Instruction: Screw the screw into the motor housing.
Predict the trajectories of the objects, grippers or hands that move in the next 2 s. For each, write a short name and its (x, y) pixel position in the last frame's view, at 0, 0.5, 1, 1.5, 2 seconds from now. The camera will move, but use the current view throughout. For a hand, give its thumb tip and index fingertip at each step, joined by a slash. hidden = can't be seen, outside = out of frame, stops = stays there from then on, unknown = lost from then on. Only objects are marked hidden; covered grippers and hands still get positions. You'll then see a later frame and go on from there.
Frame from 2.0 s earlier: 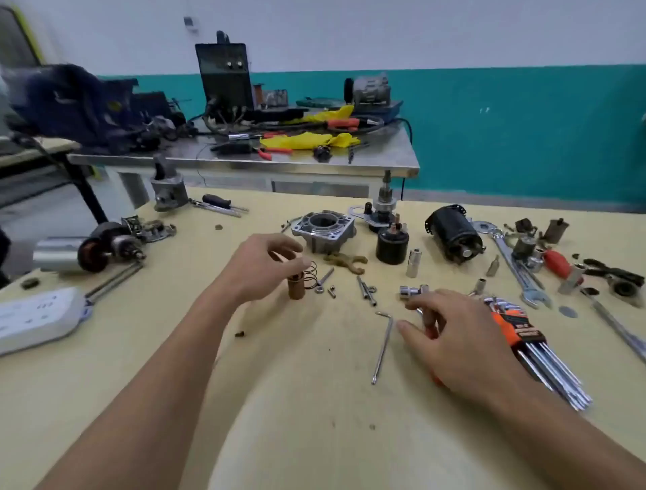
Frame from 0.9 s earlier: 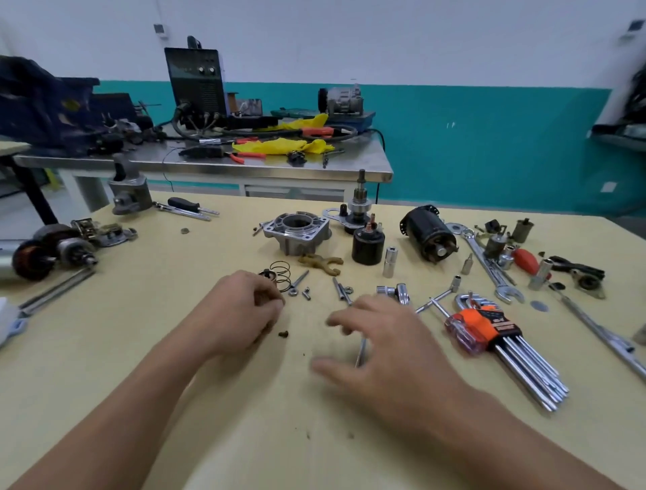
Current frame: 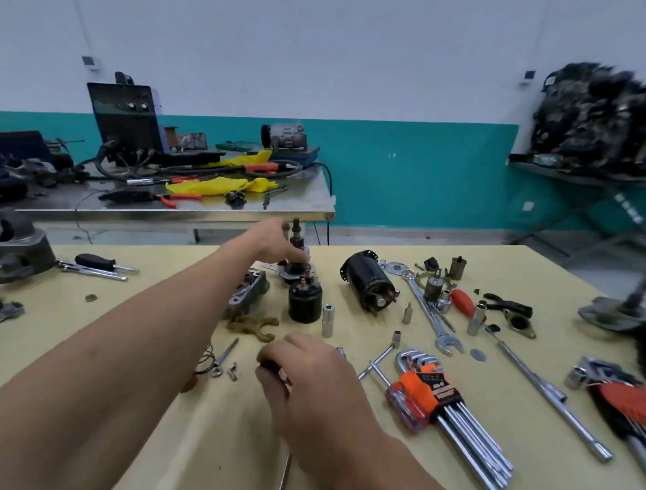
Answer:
small dark screw: (284, 376) (327, 351) (293, 390) (248, 442) (248, 442)
starter drive assembly with pinion shaft and silver plate: (295, 258) (302, 221) (193, 430) (179, 479) (193, 469)
left hand: (308, 258)/(287, 231) (316, 230)/(306, 219) (206, 450)/(216, 402) outside/(231, 454) outside/(237, 405)
right hand: (255, 364)/(256, 362) (301, 346)/(299, 347) (296, 357)/(290, 354) (270, 332)/(270, 308) (291, 307)/(299, 275)

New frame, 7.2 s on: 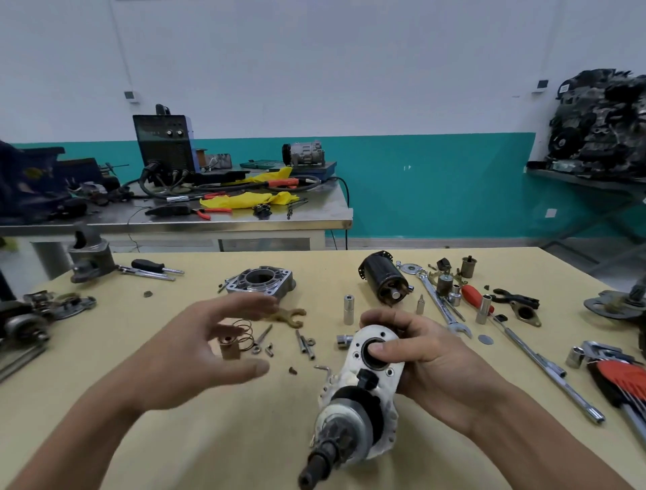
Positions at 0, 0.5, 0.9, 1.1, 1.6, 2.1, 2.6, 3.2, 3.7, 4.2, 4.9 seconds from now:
starter drive assembly with pinion shaft and silver plate: (353, 409) (346, 426) (346, 423) (345, 421) (344, 424) (343, 424) stops
black cylindrical solenoid: (378, 351) (370, 364) stops
left hand: (272, 360)/(283, 311) (292, 357)/(296, 351) (298, 362)/(307, 353) (301, 365)/(309, 360) (340, 374)/(341, 374) (349, 369)/(346, 380) (347, 368)/(353, 371) (334, 369)/(352, 369) (346, 375)/(351, 375) (348, 375)/(355, 363) (341, 374)/(350, 363)
right hand: (372, 364)/(351, 326) (360, 376)/(343, 340) (359, 372)/(344, 338) (356, 369)/(346, 338) stops

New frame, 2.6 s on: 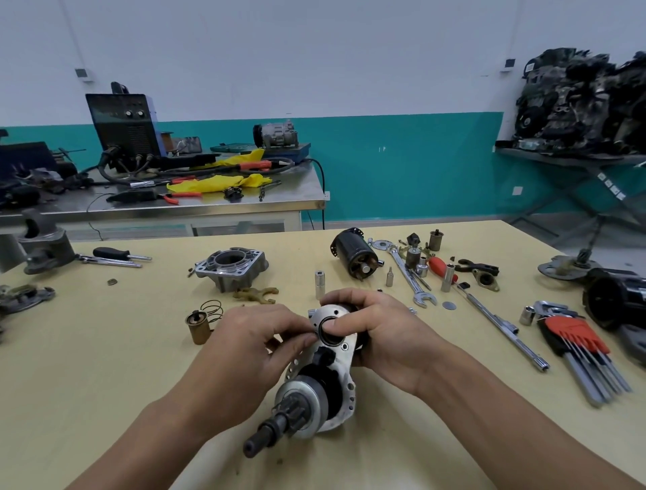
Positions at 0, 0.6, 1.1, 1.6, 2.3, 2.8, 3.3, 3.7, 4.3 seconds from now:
left hand: (314, 335)/(320, 338) (303, 338)/(319, 336) (314, 342)/(318, 341) (314, 340)/(322, 330) (309, 341)/(317, 330) (310, 344)/(320, 324) (313, 345)/(320, 319) (308, 343)/(319, 333) (311, 344)/(315, 337)

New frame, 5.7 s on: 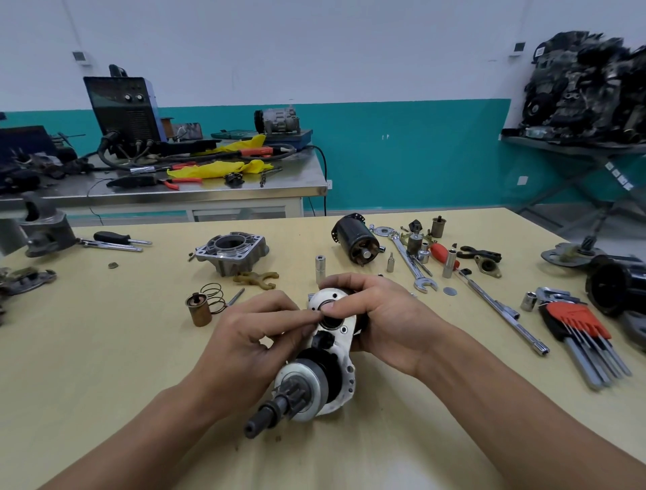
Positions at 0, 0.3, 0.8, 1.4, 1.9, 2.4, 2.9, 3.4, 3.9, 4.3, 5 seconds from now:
left hand: (308, 323)/(323, 302) (314, 323)/(324, 302) (314, 323)/(317, 315) (315, 322)/(321, 310) (317, 326)/(324, 316) (313, 327)/(325, 317) (317, 323)/(330, 315) (323, 326)/(322, 312) (314, 324)/(324, 316) (311, 324)/(327, 311) (323, 326)/(322, 318)
right hand: (318, 314)/(313, 289) (320, 315)/(312, 289) (318, 296)/(314, 290) (321, 299)/(314, 292) stops

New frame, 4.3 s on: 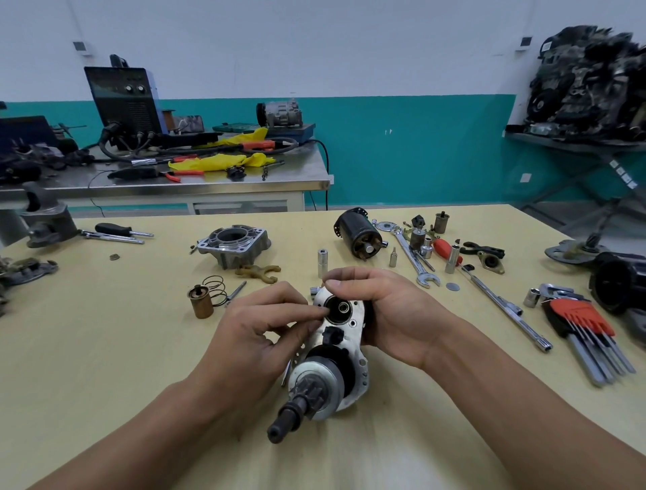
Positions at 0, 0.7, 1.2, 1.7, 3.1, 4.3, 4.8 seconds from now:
black cylindrical solenoid: (344, 309) (344, 309) (344, 310) (345, 310) (346, 310) (363, 314) (362, 316)
left hand: (314, 317)/(330, 304) (326, 319)/(326, 311) (323, 323)/(329, 304) (319, 319)/(330, 305) (238, 283)/(250, 276) (341, 323)/(352, 310) (344, 324)/(355, 305)
right hand: (327, 294)/(317, 284) (326, 295)/(316, 285) (326, 296)/(317, 284) (326, 296)/(317, 284) (322, 296)/(319, 285) (317, 281)/(316, 285) (320, 278)/(316, 284)

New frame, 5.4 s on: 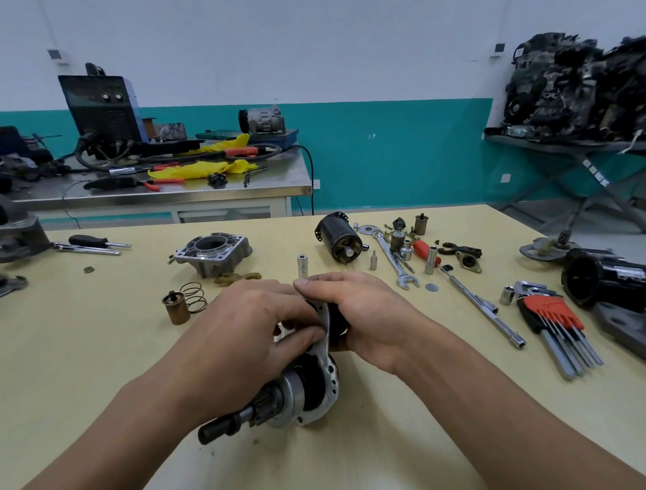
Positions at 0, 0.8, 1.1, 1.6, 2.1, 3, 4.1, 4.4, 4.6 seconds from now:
small dark screw: hidden hidden hidden hidden hidden hidden (285, 327) (274, 340) (261, 349)
starter drive assembly with pinion shaft and silver plate: (291, 386) (292, 389) (292, 390) (293, 392) (293, 391) (293, 394) (295, 381) (294, 392) (289, 401)
black cylindrical solenoid: (336, 321) (337, 322) (338, 322) (337, 322) (337, 322) (337, 321) (312, 318) (293, 325) (278, 328)
small metal screw: hidden (317, 329) (318, 330) hidden hidden hidden (319, 330) (313, 336) (299, 340)
left hand: (323, 332)/(328, 328) (318, 335)/(318, 331) (322, 339)/(320, 334) (318, 340)/(329, 331) (323, 338)/(332, 331) (333, 342)/(323, 333) (257, 296)/(269, 246) (280, 363)/(306, 290) (268, 371)/(300, 292)
right hand: (290, 284)/(287, 293) (289, 286)/(287, 296) (290, 288)/(288, 297) (290, 286)/(288, 294) (290, 288)/(289, 294) (291, 287)/(287, 295) (286, 291)/(288, 281) (275, 300)/(291, 251) (254, 308)/(287, 244)

